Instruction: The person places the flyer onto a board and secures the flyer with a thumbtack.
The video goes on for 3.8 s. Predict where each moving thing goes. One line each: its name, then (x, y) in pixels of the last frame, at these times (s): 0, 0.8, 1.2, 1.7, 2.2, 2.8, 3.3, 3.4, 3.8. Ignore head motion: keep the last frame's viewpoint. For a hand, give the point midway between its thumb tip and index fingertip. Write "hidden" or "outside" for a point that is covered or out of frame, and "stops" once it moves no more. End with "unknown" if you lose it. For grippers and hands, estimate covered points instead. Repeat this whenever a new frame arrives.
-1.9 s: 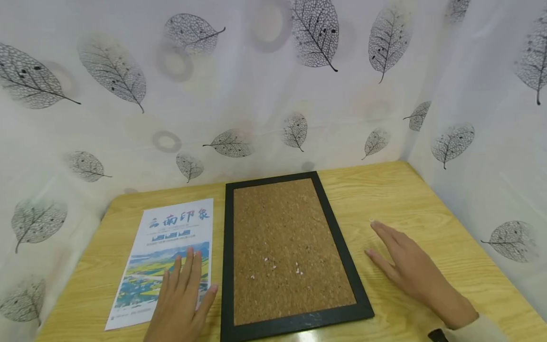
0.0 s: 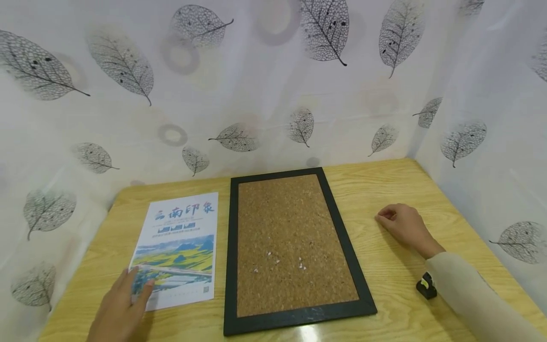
colorful landscape flyer: (174, 249) (174, 248) (174, 248) (174, 248) (174, 248) hidden hidden hidden (176, 233)
left hand: (142, 274) (138, 285) (139, 285) (137, 282) (129, 277) unknown

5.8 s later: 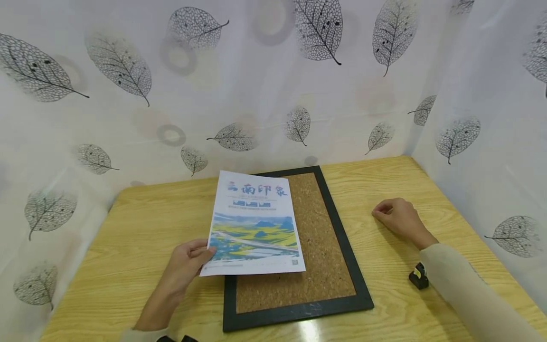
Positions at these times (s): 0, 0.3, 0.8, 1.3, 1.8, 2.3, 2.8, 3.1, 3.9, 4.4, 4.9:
colorful landscape flyer: (253, 223) (260, 223) (269, 225) (274, 222) (276, 221) (279, 229) (280, 231) stops
small clear thumbtack: (373, 213) (373, 213) (372, 213) (373, 213) (373, 213) (372, 213) (372, 213) (373, 212) (374, 212) (364, 211) (351, 206)
left hand: (214, 245) (220, 246) (230, 246) (235, 246) (237, 245) (243, 251) (245, 256) (245, 258) stops
right hand: (374, 213) (374, 213) (374, 213) (374, 213) (374, 213) (374, 213) (374, 213) (375, 213) (376, 214) (368, 213) (352, 208)

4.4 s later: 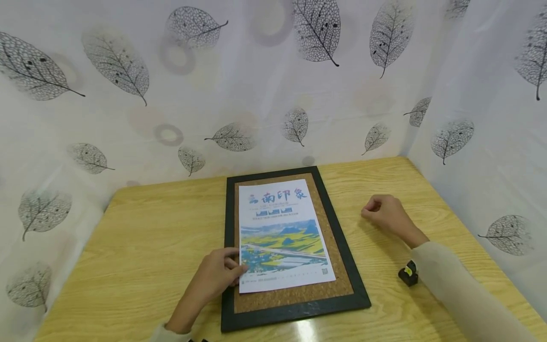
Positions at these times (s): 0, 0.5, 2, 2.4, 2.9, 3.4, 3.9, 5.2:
small clear thumbtack: (362, 211) (348, 206) (317, 201) (314, 200) (310, 198) (299, 191) (284, 186) (272, 185)
right hand: (365, 213) (350, 208) (319, 200) (315, 200) (311, 198) (299, 191) (284, 185) (272, 186)

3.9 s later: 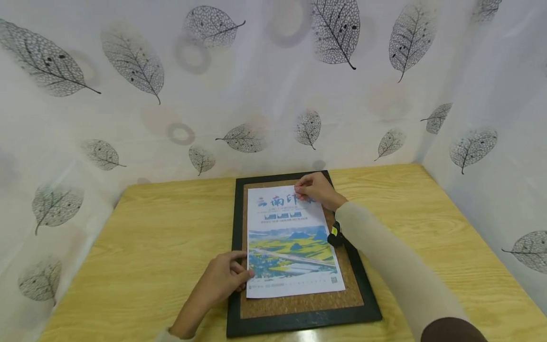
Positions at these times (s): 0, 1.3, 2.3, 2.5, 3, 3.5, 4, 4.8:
small clear thumbtack: (295, 189) (282, 188) stops
right hand: (295, 189) (282, 189) stops

